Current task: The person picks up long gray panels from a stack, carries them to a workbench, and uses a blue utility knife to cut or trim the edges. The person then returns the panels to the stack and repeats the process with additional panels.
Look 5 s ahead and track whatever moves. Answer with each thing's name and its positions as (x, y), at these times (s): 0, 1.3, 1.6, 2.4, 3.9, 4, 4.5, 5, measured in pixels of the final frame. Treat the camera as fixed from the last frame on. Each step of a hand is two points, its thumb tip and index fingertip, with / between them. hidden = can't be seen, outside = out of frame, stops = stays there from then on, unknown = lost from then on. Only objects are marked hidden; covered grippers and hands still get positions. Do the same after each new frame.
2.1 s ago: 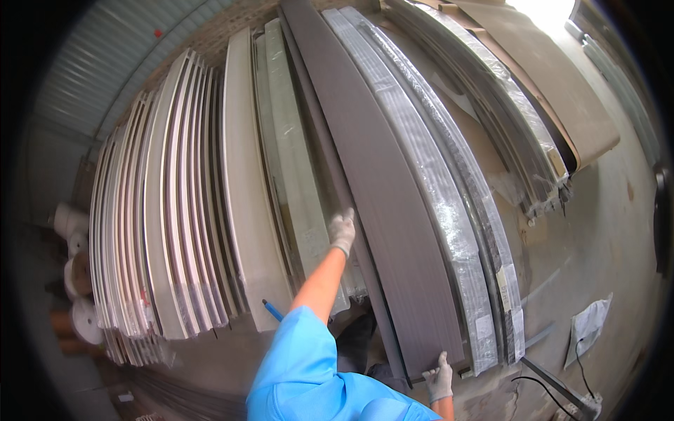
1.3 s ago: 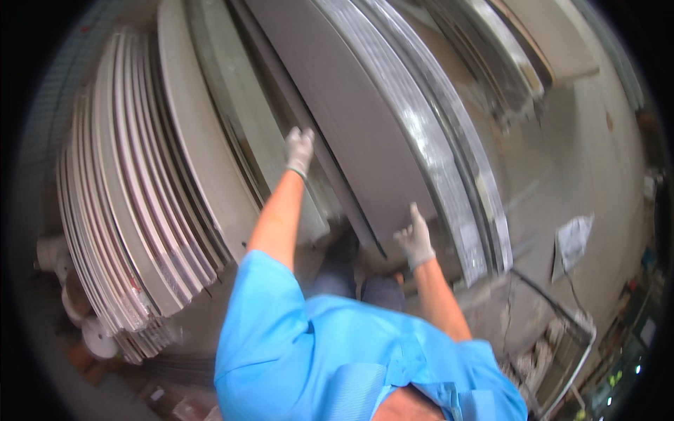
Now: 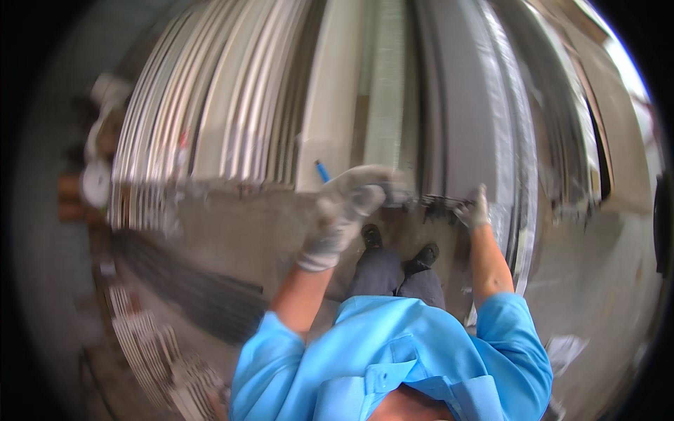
long gray panel: (463, 100) (389, 34) stops
blue utility knife: (322, 172) (338, 178) (301, 185) (155, 222) (127, 178) (124, 174) (125, 156) (123, 154)
left hand: (366, 201)/(387, 183) (304, 305)/(307, 305) (293, 298)/(294, 294) (191, 272)/(191, 268) (141, 217)/(143, 217) (140, 214)/(141, 215) (132, 192)/(134, 192) (135, 193)/(136, 193)
right hand: (484, 184)/(467, 190) (346, 186)/(357, 178) (316, 185)/(320, 188) (169, 218)/(170, 218) (138, 173)/(141, 176) (136, 170)/(138, 173) (135, 154)/(138, 155) (131, 152)/(136, 151)

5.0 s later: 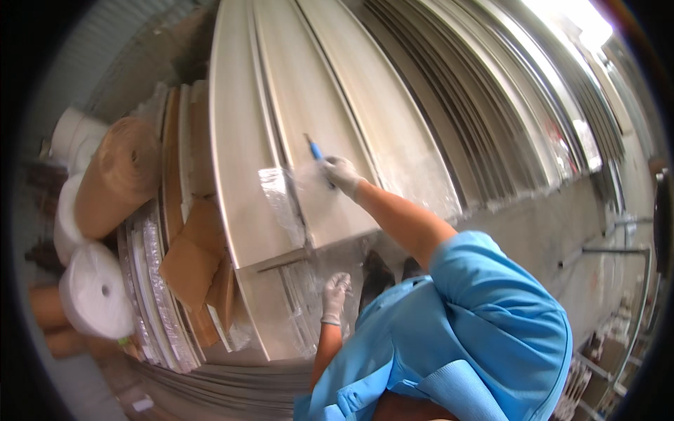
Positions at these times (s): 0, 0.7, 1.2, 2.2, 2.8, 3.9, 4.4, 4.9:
blue utility knife: (318, 156) (307, 167) (307, 167) (457, 178) (439, 180) (452, 239) (479, 268) (418, 228)
clear plastic wrap: (419, 189) (419, 189) (419, 189) (415, 196) (413, 202) (412, 207) (398, 204) (395, 197)
left hand: (347, 275)/(348, 276) (373, 258)/(368, 256) (392, 262)/(387, 262) (424, 178)/(415, 149) (416, 184)/(408, 175) (420, 203)/(405, 196) (401, 236)/(399, 225) (405, 287)/(397, 286)
right hand: (319, 160)/(323, 161) (369, 145)/(370, 141) (305, 180)/(301, 174) (454, 195)/(457, 176) (440, 199)/(437, 180) (454, 262)/(453, 246) (479, 276)/(478, 280) (416, 245)/(412, 229)

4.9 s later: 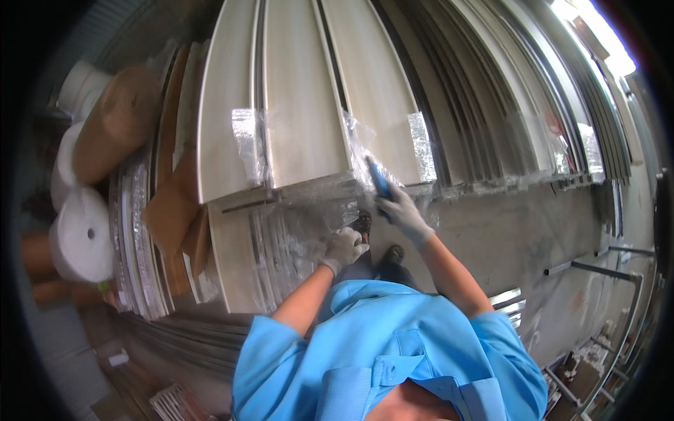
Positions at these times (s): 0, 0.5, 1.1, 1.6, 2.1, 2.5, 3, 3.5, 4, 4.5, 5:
blue utility knife: (379, 181) (305, 148) stops
long gray panel with cream underside: (371, 74) (371, 74) (373, 95) (390, 108) (380, 77) (383, 98) (398, 128) (400, 135) (394, 129) (394, 122) (399, 132)
clear plastic wrap: (363, 153) (363, 153) (363, 153) (363, 148) (386, 140) stops
left hand: (367, 250)/(359, 248) (387, 219)/(387, 205) (371, 206)/(372, 203) (351, 218)/(349, 214) (386, 188)/(375, 192) (395, 222)/(384, 231) (408, 266)/(407, 266) (410, 203)/(402, 202) (363, 113)/(354, 120) (371, 105)/(356, 115) (371, 118)/(364, 127)
right hand: (377, 200)/(376, 184) (392, 162)/(397, 152) (423, 174)/(430, 179) (440, 169)/(440, 176) (437, 159)/(438, 170) (445, 221)/(445, 225) (456, 232)/(455, 236) (454, 240)/(455, 241) (451, 260)/(448, 270) (444, 219)/(444, 227) (453, 265)/(453, 270)

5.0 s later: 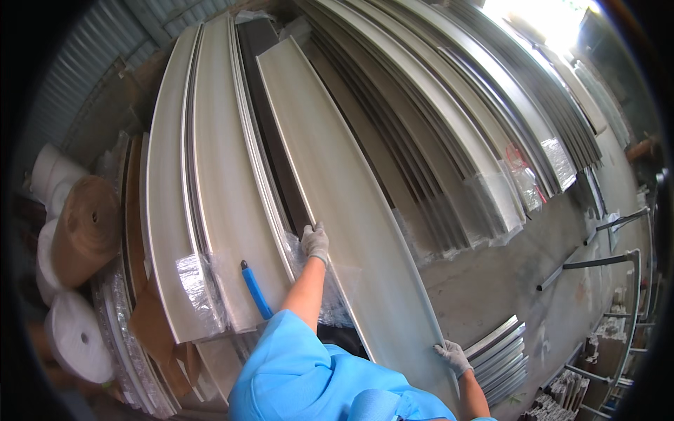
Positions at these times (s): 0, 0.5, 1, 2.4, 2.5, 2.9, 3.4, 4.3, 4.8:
long gray panel with cream underside: (353, 226) (337, 223) (377, 224) (528, 258) (535, 255) (564, 263) (592, 257) (627, 283) (624, 277)
left hand: (320, 221)/(316, 230) (313, 219)/(332, 221) (373, 240)/(400, 243) (567, 262)/(567, 278) (575, 258)/(575, 274) (600, 240)/(600, 255) (623, 217)/(623, 232) (647, 233)/(649, 246) (647, 233)/(646, 245)
right hand: (433, 348)/(434, 350) (427, 393)/(441, 395) outside (548, 377)/(528, 384) (555, 369)/(534, 377) (583, 343)/(565, 355) (611, 311)/(599, 326) (646, 296)/(639, 308) (646, 284)/(639, 295)

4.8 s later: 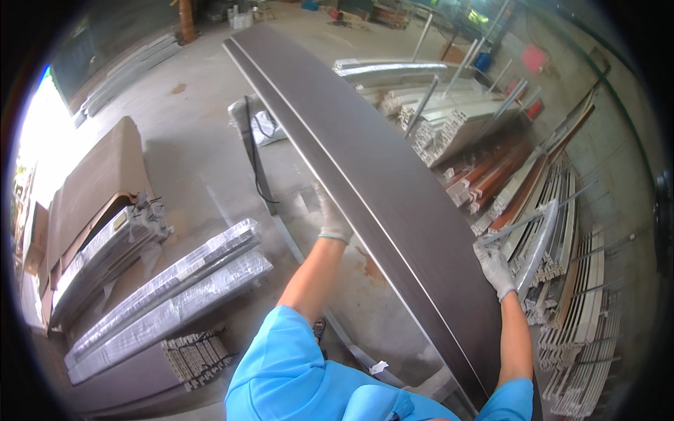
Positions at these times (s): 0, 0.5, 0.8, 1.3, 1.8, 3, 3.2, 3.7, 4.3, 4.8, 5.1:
long gray panel with cream underside: (384, 200) (360, 210) (388, 261) (442, 303) (494, 309) hidden hidden hidden hidden hidden hidden
left hand: (313, 179)/(345, 168) (288, 137)/(301, 141) (331, 181)/(346, 179) (315, 161)/(310, 155) (414, 333)/(404, 324) outside outside outside outside outside outside
right hand: (477, 244)/(480, 256) (435, 191)/(439, 200) (423, 185)/(433, 197) (440, 211)/(452, 205) outside outside outside outside outside outside outside

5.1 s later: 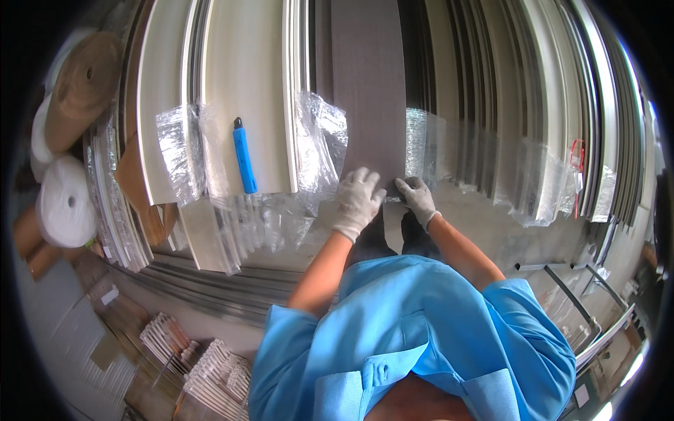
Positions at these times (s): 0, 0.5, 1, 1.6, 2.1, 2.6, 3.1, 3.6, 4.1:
long gray panel: (369, 89) (368, 96) (380, 87) (379, 39) (383, 95) (381, 106) (381, 111) (388, 99) (395, 95)
clear plastic wrap: (319, 142) (319, 142) (319, 142) (319, 142) (319, 142) (319, 142) (311, 151) (328, 147) (318, 162)
left hand: (376, 186)/(364, 171) (350, 187)/(331, 181) (362, 182)/(350, 188) (355, 166)/(333, 165) (345, 155)/(339, 150) (326, 160)/(327, 158) (340, 189)/(329, 164) (337, 192)/(336, 185) (308, 234)/(297, 213)
right hand: (399, 179)/(404, 182) (398, 180)/(406, 182) (408, 174)/(413, 180) (407, 162)/(423, 164) (415, 158)/(416, 165) (444, 162)/(413, 149) (422, 164)/(412, 162) (432, 157)/(421, 156) (441, 158)/(433, 161)

